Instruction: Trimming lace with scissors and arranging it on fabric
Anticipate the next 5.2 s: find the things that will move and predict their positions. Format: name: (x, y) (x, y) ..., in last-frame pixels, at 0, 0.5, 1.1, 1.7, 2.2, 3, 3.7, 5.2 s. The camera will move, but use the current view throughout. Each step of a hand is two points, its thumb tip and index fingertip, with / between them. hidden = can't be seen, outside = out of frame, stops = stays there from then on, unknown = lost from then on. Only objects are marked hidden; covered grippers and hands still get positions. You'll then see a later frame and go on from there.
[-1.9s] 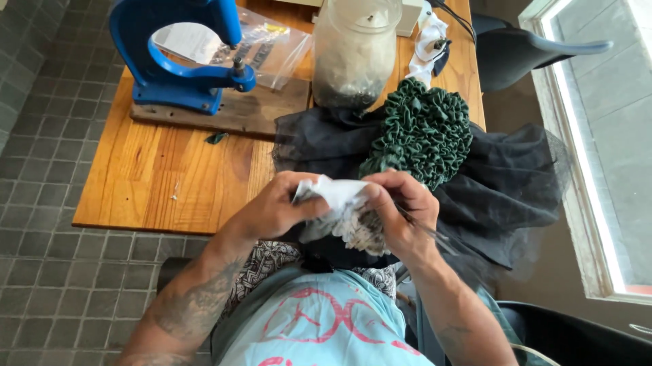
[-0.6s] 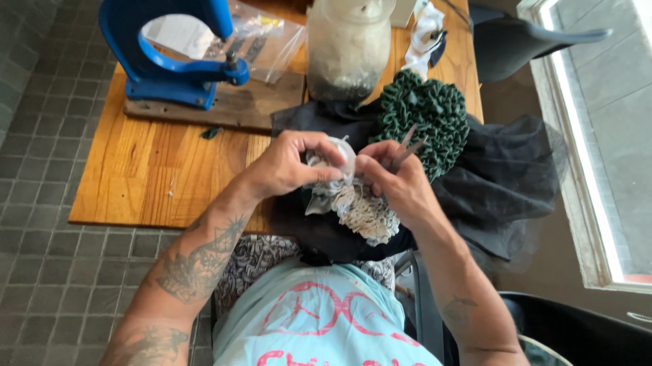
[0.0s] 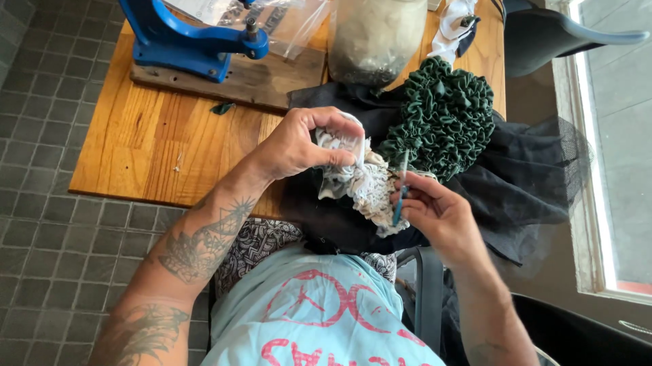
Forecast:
blue-handled scissors: (401, 191) (401, 190) (385, 194) (383, 194) (391, 201) (387, 197) (387, 197) (380, 176)
green ruffled garment with white lacy lining and black tulle: (387, 178) (387, 178) (392, 173) (396, 174) (398, 176) (399, 173) (402, 174) (401, 163)
white fabric scrap: (354, 137) (353, 133) (363, 139) (371, 146) (369, 151) (378, 155) (388, 157) (397, 157)
left hand: (356, 168)/(358, 135) (354, 161)/(358, 120) (367, 175)/(377, 127) (367, 187)/(386, 140) (360, 179)/(386, 146) (364, 199)/(400, 158) (365, 198)/(400, 148) (370, 196)/(408, 141)
right hand: (402, 219)/(405, 178) (403, 226)/(403, 186) (393, 225)/(384, 191) (398, 231)/(384, 202) (410, 235)/(391, 209) (408, 235)/(386, 207) (414, 237)/(385, 208) (394, 211)/(381, 187)

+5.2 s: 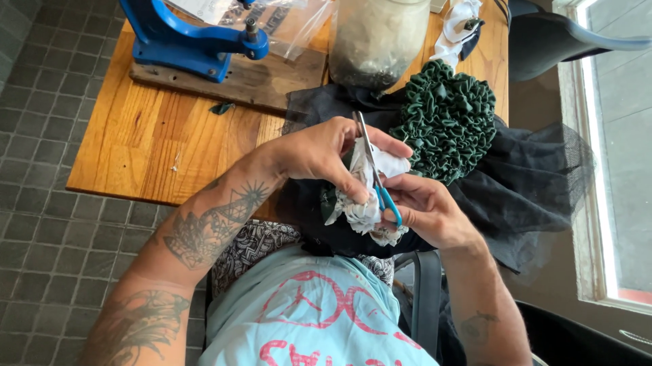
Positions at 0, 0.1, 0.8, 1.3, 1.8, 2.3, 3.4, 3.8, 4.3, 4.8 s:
blue-handled scissors: (376, 181) (375, 176) (425, 166) (427, 172) (445, 186) (430, 235) (376, 228) (351, 222) (454, 206) (416, 175)
green ruffled garment with white lacy lining and black tulle: (399, 168) (401, 167) (402, 166) (402, 166) (402, 166) (399, 180) stops
white fabric scrap: (392, 163) (394, 165) (449, 91) (444, 64) (441, 47) stops
loose white thread: hidden hidden hidden hidden hidden hidden (307, 213) (319, 251) (277, 195) (241, 146)
left hand: (365, 201)/(404, 146) (363, 203)/(403, 151) (449, 89)/(472, 78) (455, 55)/(460, 56) (518, 72)/(524, 50) (329, 166)/(325, 169) (316, 214)/(315, 204) (323, 247)/(326, 235) (285, 169)/(293, 161) (364, 161)/(360, 154)
right hand: (389, 216)/(377, 192) (392, 212)/(376, 183) (410, 200)/(409, 165) (415, 204)/(412, 170) (422, 206)/(425, 176) (397, 218)/(399, 213) (390, 260)/(394, 214) (397, 255)/(364, 211) (452, 225)/(441, 192) (429, 205)/(421, 167)

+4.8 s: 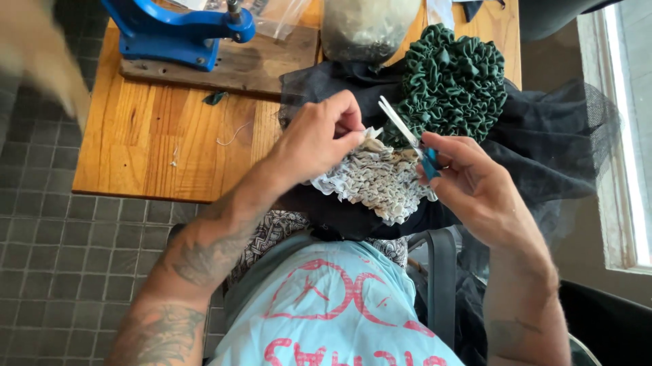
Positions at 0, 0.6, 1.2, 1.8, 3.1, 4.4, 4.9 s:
blue-handled scissors: (418, 147) (444, 162) (441, 154) (439, 158) (428, 155) (468, 93) (494, 11)
green ruffled garment with white lacy lining and black tulle: (395, 158) (403, 152) (404, 149) (408, 150) (399, 163) (404, 150) (402, 149)
left hand: (362, 138)/(357, 131) (359, 132)/(381, 127) (368, 139)/(369, 133) (378, 142)/(390, 109) (384, 181)/(410, 143) (347, 139)/(362, 72) (347, 127)/(348, 111)
right hand: (433, 179)/(422, 138) (461, 190)/(443, 160) (463, 182)/(438, 157) (464, 188)/(435, 160) (460, 170)/(421, 160) (495, 123)/(462, 94) (501, 41)/(504, 14)

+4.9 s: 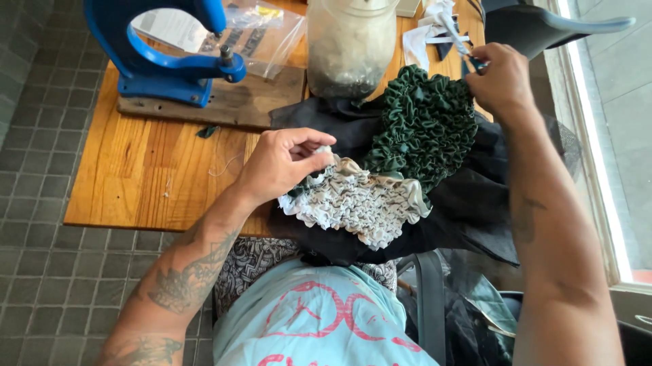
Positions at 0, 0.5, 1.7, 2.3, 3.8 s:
blue-handled scissors: (464, 53) (444, 55) (447, 93) stops
green ruffled garment with white lacy lining and black tulle: (385, 178) (386, 177) (422, 207) (412, 191) (383, 183)
left hand: (333, 158)/(334, 144) (333, 115)/(330, 107) (435, 188)/(404, 185) (318, 138)/(316, 140) (270, 217)/(279, 220)
right hand: (472, 78)/(473, 55) (454, 72)/(451, 57) (441, 179)/(447, 174) (448, 204)/(449, 201) (389, 231)/(401, 185)

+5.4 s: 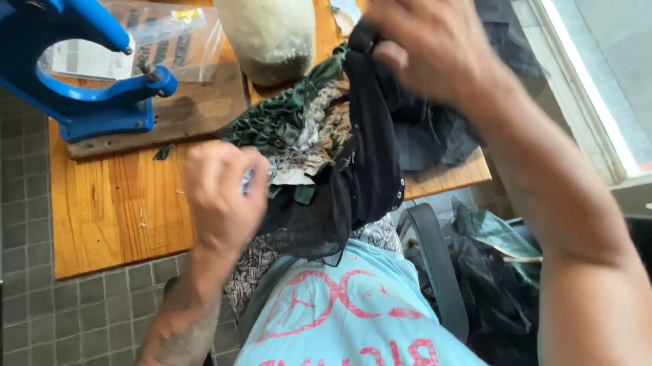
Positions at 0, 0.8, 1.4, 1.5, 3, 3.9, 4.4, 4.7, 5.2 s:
green ruffled garment with white lacy lining and black tulle: (346, 127) (350, 129) (356, 122) (358, 120) (357, 138) (365, 145) (373, 134) (376, 125) (366, 137)
left hand: (271, 163)/(265, 161) (380, 215)/(366, 204) (330, 245)/(320, 226) (333, 247)/(313, 242) (285, 170)/(282, 170) (302, 198)/(309, 200) (350, 175)/(355, 164) (369, 143)/(369, 142) (359, 153)/(353, 161)
right hand: (363, 61)/(367, 47) (389, 131)/(382, 132) (397, 128)/(393, 119) (401, 132)/(398, 125) (409, 150)/(421, 142) (406, 146)/(398, 166) (417, 124)/(408, 146) (396, 149)/(398, 176) (398, 107)/(418, 127)

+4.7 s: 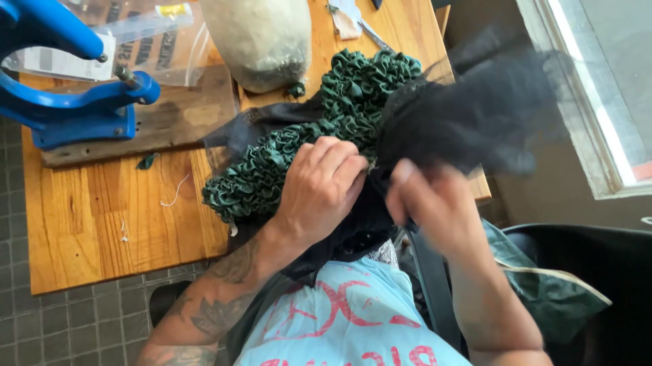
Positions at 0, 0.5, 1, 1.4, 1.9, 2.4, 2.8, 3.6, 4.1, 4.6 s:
green ruffled garment with white lacy lining and black tulle: (372, 147) (361, 160) (343, 177) (357, 181) (352, 161) (356, 163) (359, 171) (368, 183) (366, 190) (368, 189)
small silver scissors: hidden hidden (384, 80) (384, 80) (402, 67) (422, 53) (402, 150) (369, 319) (354, 320) (340, 321)
left hand: (365, 168)/(364, 168) (354, 177)/(347, 185) (360, 210)/(342, 214) (358, 209)/(345, 214) (354, 195)/(349, 199) (355, 196)/(349, 195) (351, 187)/(348, 186) (352, 195)/(347, 193) (352, 201)/(346, 199) (350, 195)/(345, 193)
right hand: (394, 174)/(394, 200) (396, 129)/(418, 152) (360, 210)/(366, 204) (400, 116)/(390, 111) (386, 71)/(387, 76) (419, 43)/(423, 40) (340, 335)/(349, 335) (365, 327)/(351, 331) (357, 352)/(338, 359) (347, 339)/(318, 297)

